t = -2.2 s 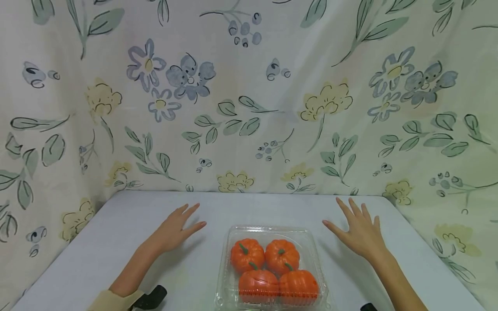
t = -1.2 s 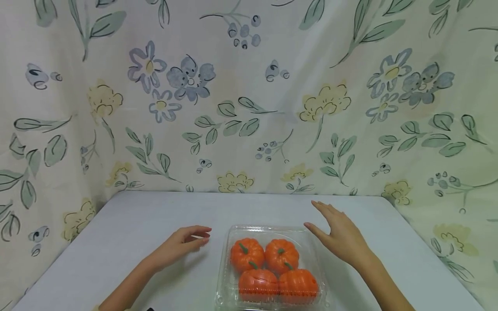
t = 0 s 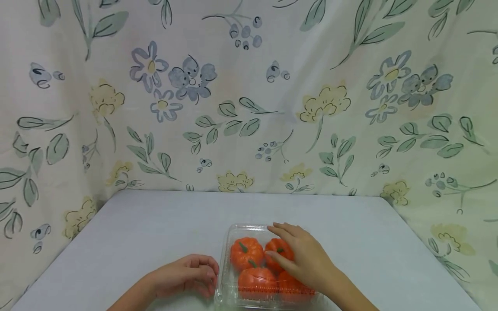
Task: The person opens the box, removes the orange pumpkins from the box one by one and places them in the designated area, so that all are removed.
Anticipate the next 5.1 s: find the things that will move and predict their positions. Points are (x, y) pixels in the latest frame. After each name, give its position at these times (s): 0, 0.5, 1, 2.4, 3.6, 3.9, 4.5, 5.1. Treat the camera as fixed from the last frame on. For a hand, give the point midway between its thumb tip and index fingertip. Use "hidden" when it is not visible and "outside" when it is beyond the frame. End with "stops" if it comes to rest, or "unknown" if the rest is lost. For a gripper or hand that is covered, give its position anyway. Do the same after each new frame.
left hand: (213, 276) (216, 290) (216, 295) (217, 294) (220, 273) (220, 269) (221, 266) (222, 257)
right hand: (266, 242) (246, 255) (236, 269) (232, 280) (232, 280) (232, 279) (245, 276) (266, 282)

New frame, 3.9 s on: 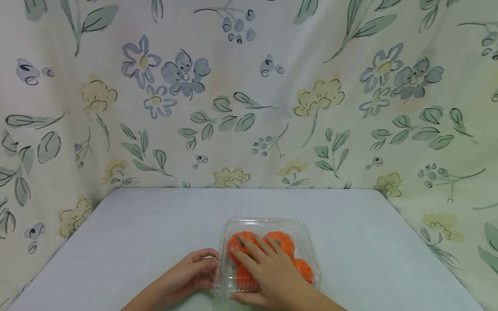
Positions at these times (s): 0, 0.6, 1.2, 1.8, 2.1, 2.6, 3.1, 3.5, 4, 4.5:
left hand: (218, 264) (219, 260) (220, 252) stops
right hand: (230, 273) (242, 270) (263, 274) (287, 267) (295, 261) (310, 251) (324, 260) (327, 275) (329, 288) (327, 289)

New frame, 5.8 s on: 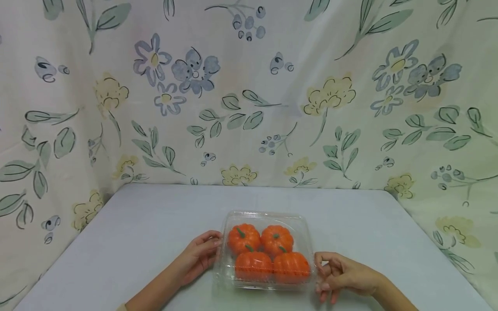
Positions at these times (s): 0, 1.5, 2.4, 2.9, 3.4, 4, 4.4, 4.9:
left hand: (220, 241) (218, 240) (218, 241) (219, 241) (219, 241) (219, 239) (220, 234) (222, 230)
right hand: (325, 282) (321, 288) (323, 286) (323, 280) (320, 266) (318, 249) (316, 237) (314, 224)

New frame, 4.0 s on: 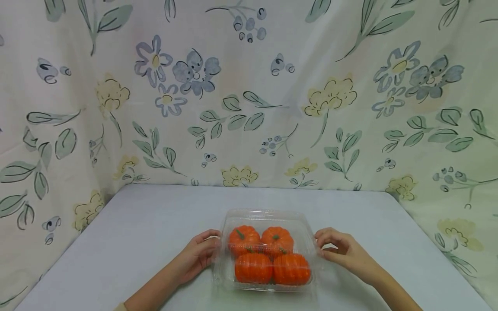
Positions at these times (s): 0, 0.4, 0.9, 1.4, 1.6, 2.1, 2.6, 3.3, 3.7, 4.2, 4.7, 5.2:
left hand: (219, 240) (220, 235) (222, 232) (223, 226) stops
right hand: (319, 251) (316, 239) (314, 226) (314, 215) (313, 211) (310, 201) (306, 196) (302, 198) (301, 201) (300, 204) stops

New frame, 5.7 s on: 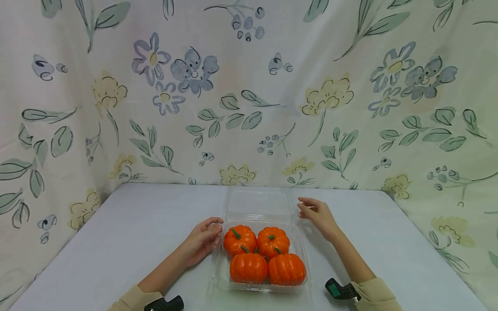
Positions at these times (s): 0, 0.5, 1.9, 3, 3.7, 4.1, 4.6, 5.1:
right hand: (299, 204) (296, 203) (279, 229) (268, 239) (267, 241) (267, 240) (268, 236) (268, 233)

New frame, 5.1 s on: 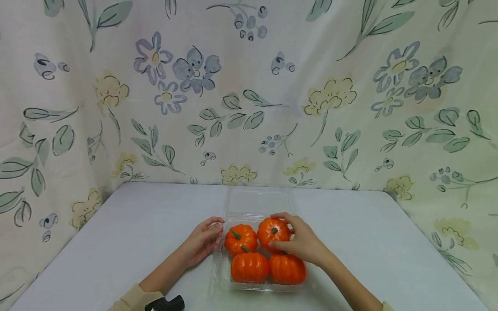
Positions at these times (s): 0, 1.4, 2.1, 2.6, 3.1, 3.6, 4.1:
small orange pumpkin: (274, 234) (279, 226) (284, 222) (289, 218) (292, 215) (299, 210) (304, 207)
right hand: (270, 233) (279, 224) (284, 220) (289, 215) (293, 212) (300, 207) (307, 203)

